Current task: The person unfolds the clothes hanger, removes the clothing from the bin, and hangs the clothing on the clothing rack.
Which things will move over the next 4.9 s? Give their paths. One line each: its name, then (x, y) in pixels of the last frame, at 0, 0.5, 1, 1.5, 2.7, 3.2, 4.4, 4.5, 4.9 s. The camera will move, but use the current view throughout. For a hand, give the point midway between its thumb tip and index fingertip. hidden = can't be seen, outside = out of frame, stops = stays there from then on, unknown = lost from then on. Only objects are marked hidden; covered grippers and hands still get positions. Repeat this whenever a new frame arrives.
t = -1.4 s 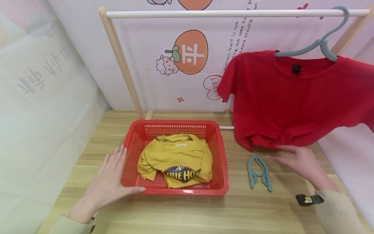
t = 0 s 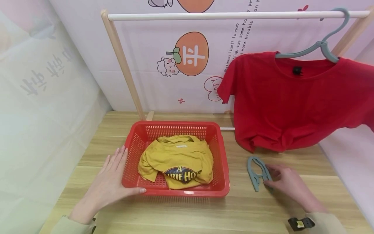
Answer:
teal folding clothes hanger: (258, 172) (257, 172) (256, 171) (255, 163) (230, 138) (216, 138) (198, 151) (197, 150) (196, 142)
right hand: (268, 174) (266, 171) (266, 171) (266, 163) (240, 137) (227, 136) (208, 147) (207, 146) (206, 140)

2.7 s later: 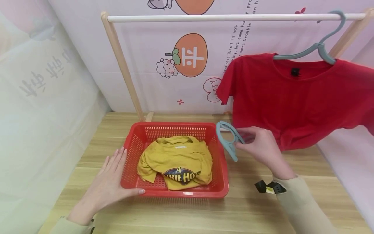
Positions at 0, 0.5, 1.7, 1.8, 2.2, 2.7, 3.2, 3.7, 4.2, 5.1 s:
teal folding clothes hanger: (228, 138) (215, 139) (197, 151) (196, 151) (195, 142) (195, 142) (193, 139) (194, 131) (195, 128) (196, 116)
right hand: (239, 137) (226, 136) (207, 147) (206, 146) (205, 140) (206, 132) (201, 129) (204, 120) (220, 113) (236, 116)

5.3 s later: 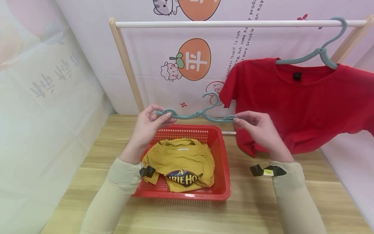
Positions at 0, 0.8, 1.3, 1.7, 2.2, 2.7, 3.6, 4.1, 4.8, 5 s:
teal folding clothes hanger: (200, 114) (200, 107) (200, 111) (201, 113) (201, 110) (197, 107) (189, 98) (191, 95) (193, 98) (193, 99)
left hand: (172, 113) (175, 115) (181, 122) (182, 123) (181, 122) (175, 118) (170, 112) (171, 110) (169, 112) (168, 113)
right hand: (238, 119) (233, 120) (233, 120) (228, 123) (235, 113) (249, 108) (247, 109) (248, 109) (250, 109) (251, 110)

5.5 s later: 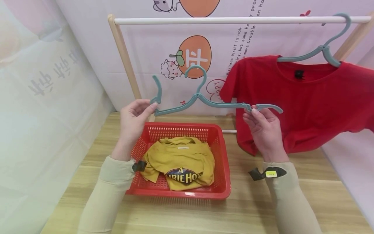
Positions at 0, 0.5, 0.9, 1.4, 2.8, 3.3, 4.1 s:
teal folding clothes hanger: (198, 96) (203, 93) (208, 86) (210, 79) (202, 93) (209, 96) (216, 100)
left hand: (159, 104) (158, 102) (154, 100) (157, 99) (166, 104) (173, 106) (179, 111)
right hand: (256, 108) (261, 106) (266, 103) (265, 103) (244, 109) (220, 104) (220, 99)

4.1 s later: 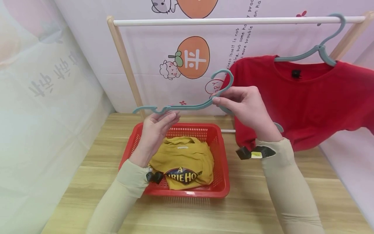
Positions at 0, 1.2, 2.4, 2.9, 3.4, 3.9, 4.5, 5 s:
teal folding clothes hanger: (214, 99) (228, 104) (227, 107) (228, 108) (229, 109) (230, 109) stops
yellow printed T-shirt: (178, 163) (178, 163) (178, 163) (177, 162) (176, 161) (176, 161) (175, 161) (173, 157)
left hand: (178, 111) (166, 134) (160, 148) (158, 149) (158, 136) (163, 139) (150, 150) (157, 127)
right hand: (218, 99) (233, 102) (232, 104) (233, 105) (235, 106) stops

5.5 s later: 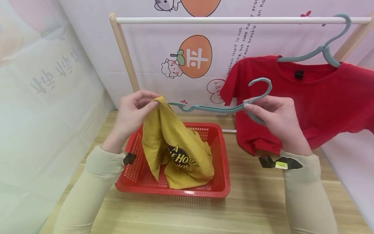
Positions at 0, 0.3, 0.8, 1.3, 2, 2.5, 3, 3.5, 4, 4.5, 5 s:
teal folding clothes hanger: (245, 105) (251, 106) (249, 108) (242, 110) (242, 107) (235, 111) (226, 112) (216, 114) (225, 112) (221, 111) (211, 115)
yellow printed T-shirt: (176, 148) (176, 150) (175, 151) (176, 152) (177, 153) (178, 154) (177, 155) (179, 155) (177, 154) (177, 154) (181, 153)
left hand: (162, 101) (162, 106) (160, 107) (164, 110) (166, 116) (173, 119) (181, 118) (190, 117) (179, 121) (182, 117) (195, 118)
right hand: (251, 103) (258, 103) (256, 106) (247, 108) (248, 105) (240, 108) (231, 109) (221, 113) (231, 109) (228, 110) (217, 113)

